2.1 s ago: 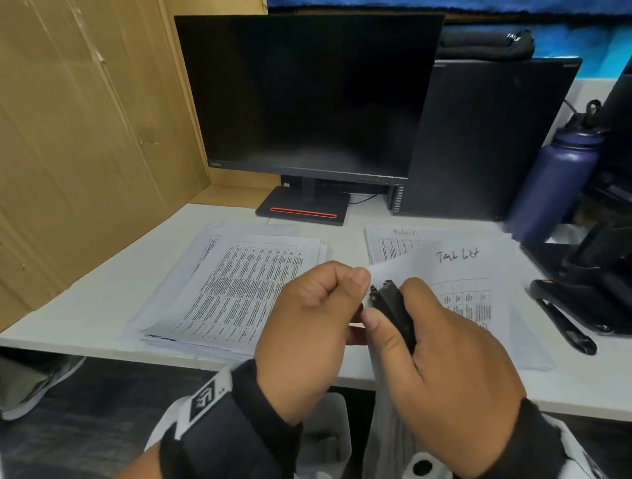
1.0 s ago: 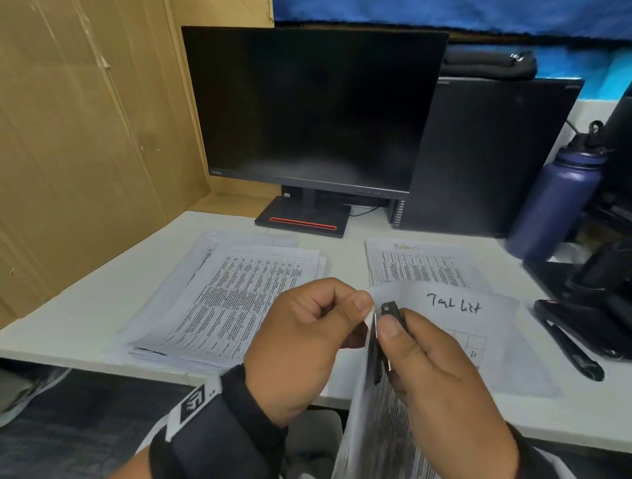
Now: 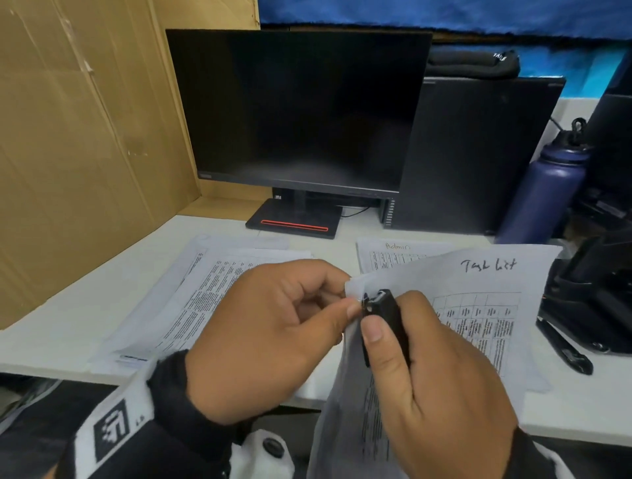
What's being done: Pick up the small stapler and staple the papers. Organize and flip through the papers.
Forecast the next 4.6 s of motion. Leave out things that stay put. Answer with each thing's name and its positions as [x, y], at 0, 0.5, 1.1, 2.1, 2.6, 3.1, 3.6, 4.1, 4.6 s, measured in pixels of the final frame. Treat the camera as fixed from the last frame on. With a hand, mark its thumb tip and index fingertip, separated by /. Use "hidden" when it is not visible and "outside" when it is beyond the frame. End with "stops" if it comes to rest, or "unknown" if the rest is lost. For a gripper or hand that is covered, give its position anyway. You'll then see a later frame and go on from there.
small black stapler: [383, 321] [382, 325] [374, 324] [361, 318] [462, 282] [492, 306] [527, 335] stops
sheaf of papers headed "Task List": [459, 336] [458, 340] [443, 354] [454, 313] [352, 355] [377, 364] [352, 368] [337, 381] [352, 397]
left hand: [359, 307]/[365, 306] [358, 307]/[366, 322] [348, 307]/[347, 323] [347, 303]/[353, 306] [299, 260]/[309, 282] [311, 280]/[320, 291] [336, 291]/[345, 297] [342, 287]/[343, 306] [325, 279]/[334, 299]
right hand: [369, 320]/[384, 340] [381, 323]/[377, 341] [363, 324]/[377, 341] [350, 325]/[369, 307] [445, 274]/[466, 301] [491, 291]/[513, 290] [339, 290]/[344, 296] [342, 309]/[350, 302] [336, 279]/[340, 296]

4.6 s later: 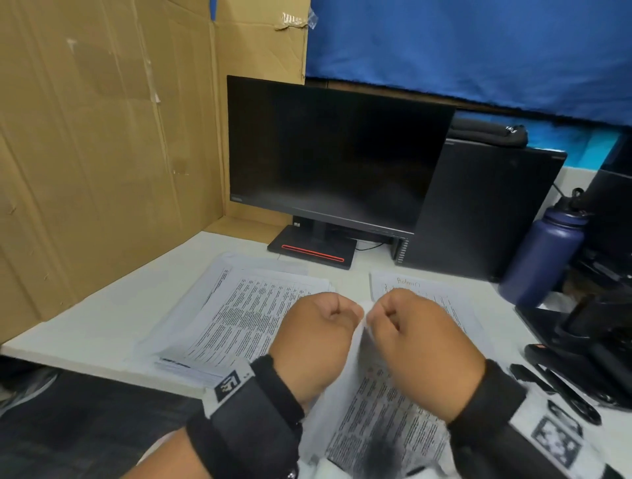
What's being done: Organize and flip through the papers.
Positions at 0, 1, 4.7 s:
sheaf of papers headed "Task List": [380, 415] [377, 417] [363, 378]
left hand: [359, 307]/[367, 326] [343, 314]/[358, 326] [339, 289]/[341, 308]
right hand: [371, 308]/[373, 324] [373, 308]/[373, 314] [380, 365]/[398, 322]

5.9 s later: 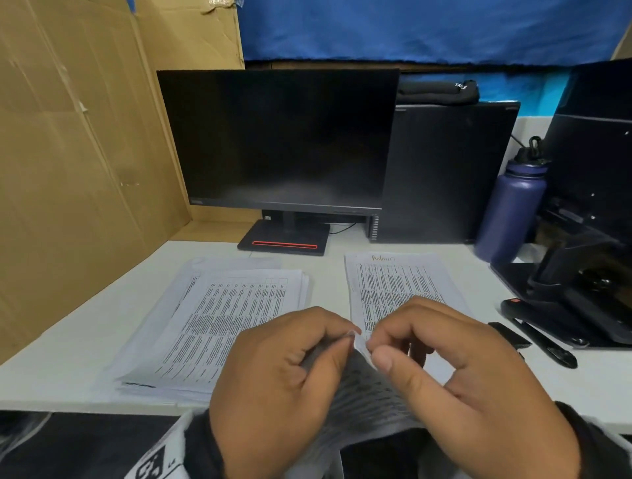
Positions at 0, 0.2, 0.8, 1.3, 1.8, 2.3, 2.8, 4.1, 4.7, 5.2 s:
sheaf of papers headed "Task List": [365, 400] [362, 408] [368, 433] [375, 436] [337, 422] [364, 430] [370, 432] [352, 317] [385, 249] [391, 258]
left hand: [350, 346]/[360, 346] [356, 351]/[366, 353] [363, 357]/[374, 360] [354, 338]/[368, 355] [333, 335]/[344, 347] [355, 349]/[358, 333] [347, 335]/[350, 336] [259, 222]/[273, 201] [293, 208]/[300, 193] [322, 238]/[324, 217]
right hand: [379, 361]/[375, 364] [365, 376]/[369, 358] [376, 344]/[380, 341] [387, 334]/[388, 340] [390, 351]/[382, 359] [376, 335]/[379, 311] [379, 335]/[373, 331] [423, 295]/[458, 243] [443, 245]/[449, 233] [445, 269]/[451, 241]

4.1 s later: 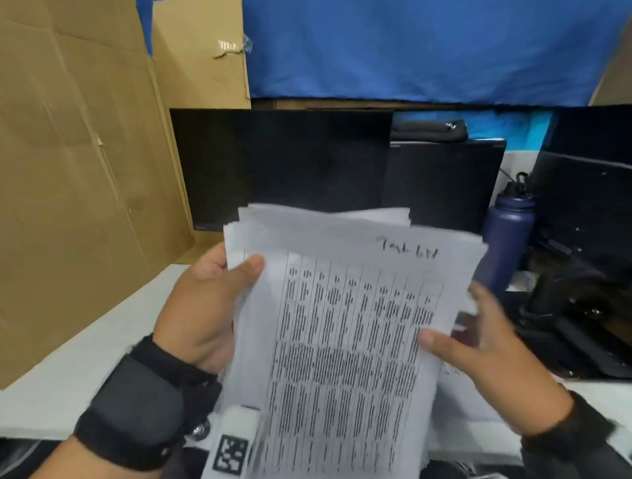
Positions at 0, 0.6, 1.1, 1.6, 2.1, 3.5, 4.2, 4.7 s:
sheaf of papers headed "Task List": [346, 351] [377, 285] [383, 293] [374, 294] [368, 290] [376, 291] [313, 269] [377, 249]
left hand: [260, 259]/[273, 239] [292, 247]/[299, 233] [319, 273]/[321, 253] [318, 295]/[321, 277] [312, 277]/[303, 250] [317, 317]/[327, 322] [329, 197]/[328, 208] [323, 264]/[330, 239]
right hand: [412, 331]/[446, 279] [431, 281]/[436, 272] [435, 302]/[439, 277] [418, 301]/[417, 286] [429, 264]/[443, 215] [415, 281]/[410, 273] [365, 239]/[360, 216] [431, 238]/[426, 241]

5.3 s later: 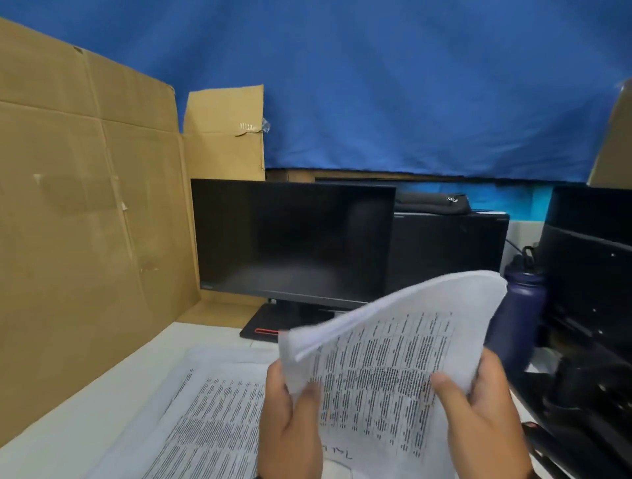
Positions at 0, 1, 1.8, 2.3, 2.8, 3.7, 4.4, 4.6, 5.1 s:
sheaf of papers headed "Task List": [380, 380] [379, 375] [378, 360] [361, 338] [346, 318] [380, 382] [382, 370] [379, 378] [346, 385]
left hand: [314, 379]/[316, 355] [315, 386]/[319, 356] [310, 405]/[311, 391] unknown
right hand: [432, 377]/[440, 348] [439, 360]/[444, 331] [391, 261]/[391, 265] unknown

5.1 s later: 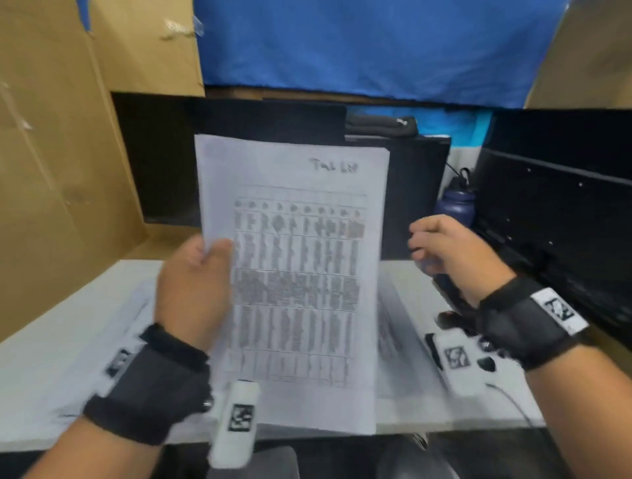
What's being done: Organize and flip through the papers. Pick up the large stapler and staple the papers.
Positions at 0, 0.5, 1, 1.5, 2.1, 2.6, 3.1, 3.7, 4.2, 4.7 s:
sheaf of papers headed "Task List": [294, 286] [287, 352] [321, 375] [331, 424] [340, 452] [351, 417] [311, 302] [361, 329] stops
large black stapler with orange tab: [456, 322] [449, 322] [485, 269] [424, 286] [416, 297] [426, 282] [409, 313] [420, 321] [408, 320] [417, 305]
left hand: [224, 237]/[239, 251] [224, 310]/[243, 318] [267, 331]/[275, 348] [302, 356]/[291, 387] [315, 365]/[301, 397] [318, 358]/[305, 390] [268, 258]/[270, 264] [308, 323]/[305, 324] [312, 329]/[307, 315] [311, 340]/[301, 336]
right hand: [409, 239]/[410, 234] [443, 323]/[450, 324] [469, 234]/[464, 244] [451, 247]/[406, 260] [426, 257]/[395, 274] [424, 241]/[406, 255] [368, 313]/[382, 316] [413, 336]/[417, 327] [409, 332]/[409, 329] [402, 322]/[415, 325]

